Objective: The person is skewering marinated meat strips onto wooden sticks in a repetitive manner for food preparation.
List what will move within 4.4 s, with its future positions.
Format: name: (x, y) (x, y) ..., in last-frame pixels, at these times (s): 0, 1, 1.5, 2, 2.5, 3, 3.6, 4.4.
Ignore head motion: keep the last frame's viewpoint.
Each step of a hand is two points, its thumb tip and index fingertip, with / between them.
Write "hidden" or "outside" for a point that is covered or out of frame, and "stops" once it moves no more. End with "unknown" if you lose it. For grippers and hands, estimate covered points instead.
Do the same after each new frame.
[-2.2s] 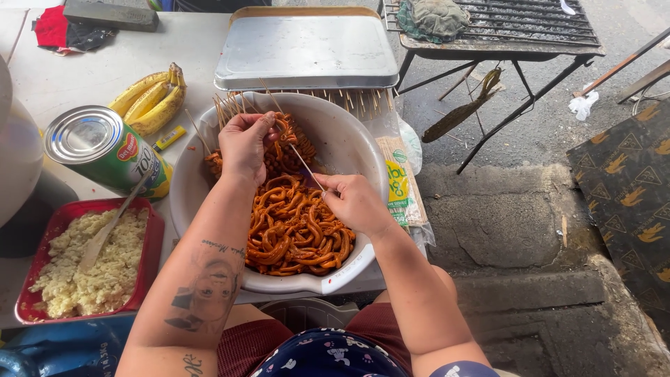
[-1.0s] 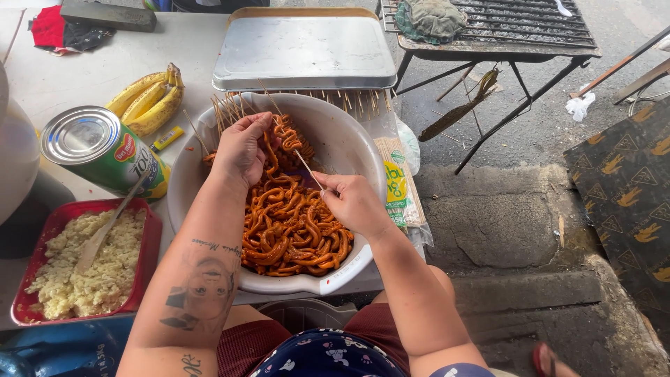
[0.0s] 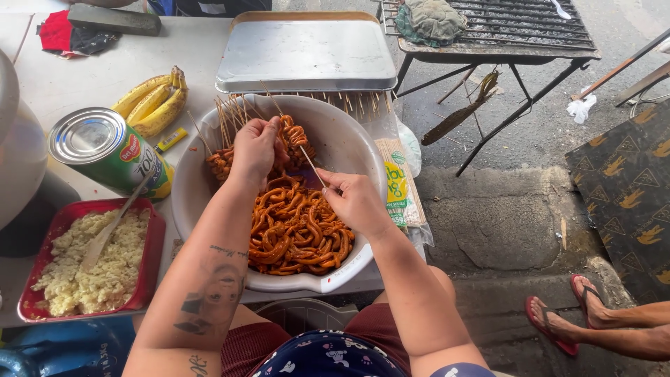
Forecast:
left hand: (275, 117)/(277, 131) (286, 117)/(279, 122) (284, 113)/(285, 124) (266, 119)/(256, 119) (272, 118)/(266, 124) (282, 115)/(277, 124) (267, 114)/(262, 116) (281, 117)/(277, 124)
right hand: (325, 190)/(315, 173) (325, 194)/(314, 178) (323, 195)/(310, 178) (325, 194)/(313, 178) (324, 198)/(312, 182) (323, 194)/(310, 181) (324, 197)/(313, 189) (326, 193)/(315, 187)

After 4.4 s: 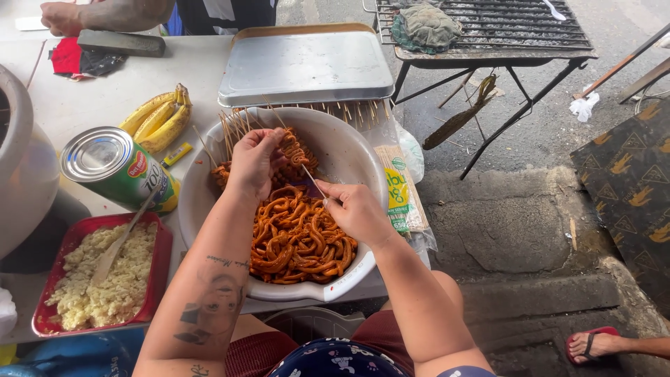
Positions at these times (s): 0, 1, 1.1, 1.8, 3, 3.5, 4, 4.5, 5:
wooden skewer with marinated meat: (295, 153) (293, 155) (294, 154) (305, 157) (340, 129) (339, 134) stops
left hand: (281, 129)/(277, 136) (277, 126)/(271, 132) (279, 127)/(273, 132) (306, 137)/(296, 136) (313, 208)/(320, 212) (311, 235)/(317, 236) (255, 222)/(261, 222) (245, 257)/(228, 225) (294, 160)/(300, 161)
right hand: (327, 202)/(316, 196) (326, 203)/(314, 190) (326, 201)/(316, 187) (329, 193)/(318, 176) (346, 176)/(343, 162) (342, 177)/(341, 163) stops

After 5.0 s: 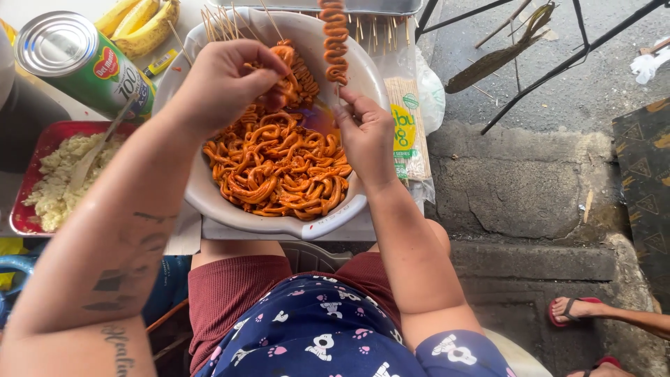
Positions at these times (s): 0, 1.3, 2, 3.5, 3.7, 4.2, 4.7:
wooden skewer with marinated meat: (335, 44) (341, 47) (287, 82) (334, 40) stops
left hand: (280, 75)/(286, 76) (296, 173)/(305, 165) (257, 45)/(246, 36) (316, 149)/(322, 147) (286, 148)/(292, 138) (277, 162)/(282, 150) (264, 146)/(269, 155)
right hand: (334, 106)/(335, 88) (340, 101)/(340, 85) (319, 130)/(307, 116) (339, 107)/(338, 90) stops

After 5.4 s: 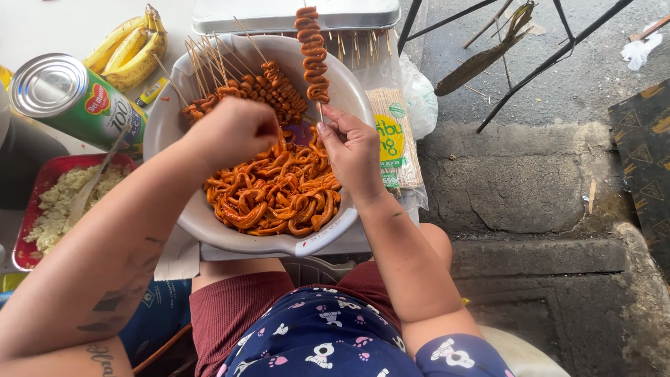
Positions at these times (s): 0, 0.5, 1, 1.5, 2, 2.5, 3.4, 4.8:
wooden skewer with marinated meat: (313, 61) (271, 94) (272, 100) (266, 101) (269, 102) (273, 102) (275, 90) (277, 106)
marinated meat strip: hidden (240, 59) (235, 61) (238, 56) (244, 61) (250, 64) (252, 55) (252, 74)
left hand: (279, 138)/(275, 138) (238, 58)/(230, 53) (227, 56)/(213, 52) (230, 54)/(227, 48) (234, 61)/(225, 68) (248, 62)/(239, 68) (296, 101)/(286, 93) (242, 80)/(246, 78)
right hand: (321, 123)/(319, 104) (305, 145)/(293, 130) (307, 148)/(297, 134) (305, 150)/(294, 137) (305, 149)/(291, 137) (306, 148)/(293, 134) (302, 140)/(289, 126) (311, 147)/(304, 151)

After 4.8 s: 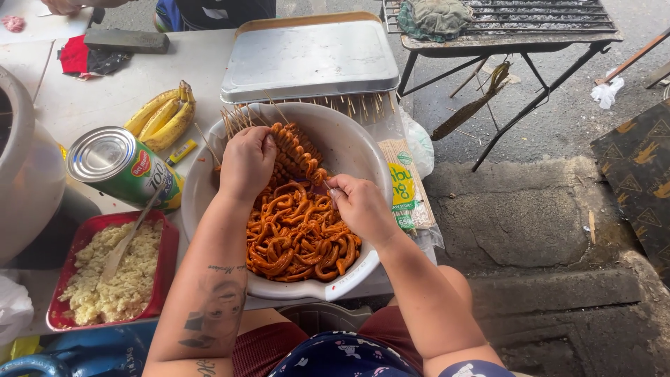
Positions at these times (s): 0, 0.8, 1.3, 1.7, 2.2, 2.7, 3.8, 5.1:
wooden skewer with marinated meat: (300, 158) (331, 126) (306, 145) (310, 153) (308, 146) stops
wooden skewer: hidden hidden hidden hidden hidden hidden (410, 247) (309, 148)
marinated meat strip: (280, 132) (321, 91) hidden hidden hidden hidden hidden hidden
marinated meat strip: hidden hidden hidden hidden hidden (309, 170) (292, 186) (272, 120)
left hand: (269, 137)/(271, 135) (316, 219)/(323, 214) (289, 153)/(284, 160) (295, 175)/(295, 173) (294, 197)/(294, 195) (309, 183)/(290, 185) (288, 210)/(295, 194) (284, 118)/(280, 121)
right hand: (334, 193)/(327, 196) (345, 179)/(339, 173) (327, 124)/(323, 119) (297, 117)/(290, 115) (403, 233)/(397, 227) (401, 232)/(408, 232) (413, 270)/(417, 262) (330, 192)/(318, 171)

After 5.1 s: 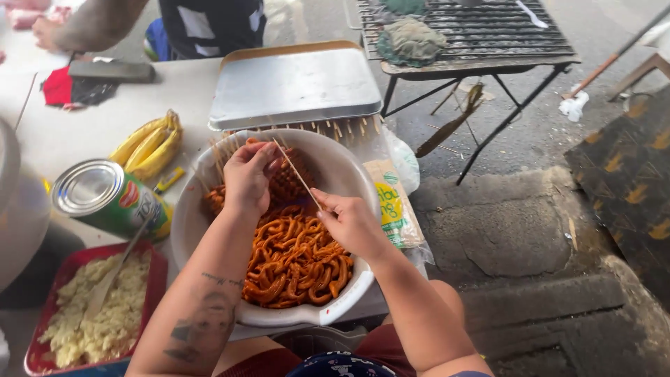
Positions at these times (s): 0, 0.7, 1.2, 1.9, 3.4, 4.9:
wooden skewer: (297, 174) (295, 178) (293, 175) (302, 177) (299, 189) (294, 191)
marinated meat strip: (260, 147) (268, 146) (268, 134) (290, 150) (283, 166) (277, 172)
left hand: (272, 145)/(268, 147) (269, 140)/(264, 148) (257, 136)/(257, 140) (284, 146)/(278, 151) (261, 138)/(274, 153) (267, 143)/(259, 150)

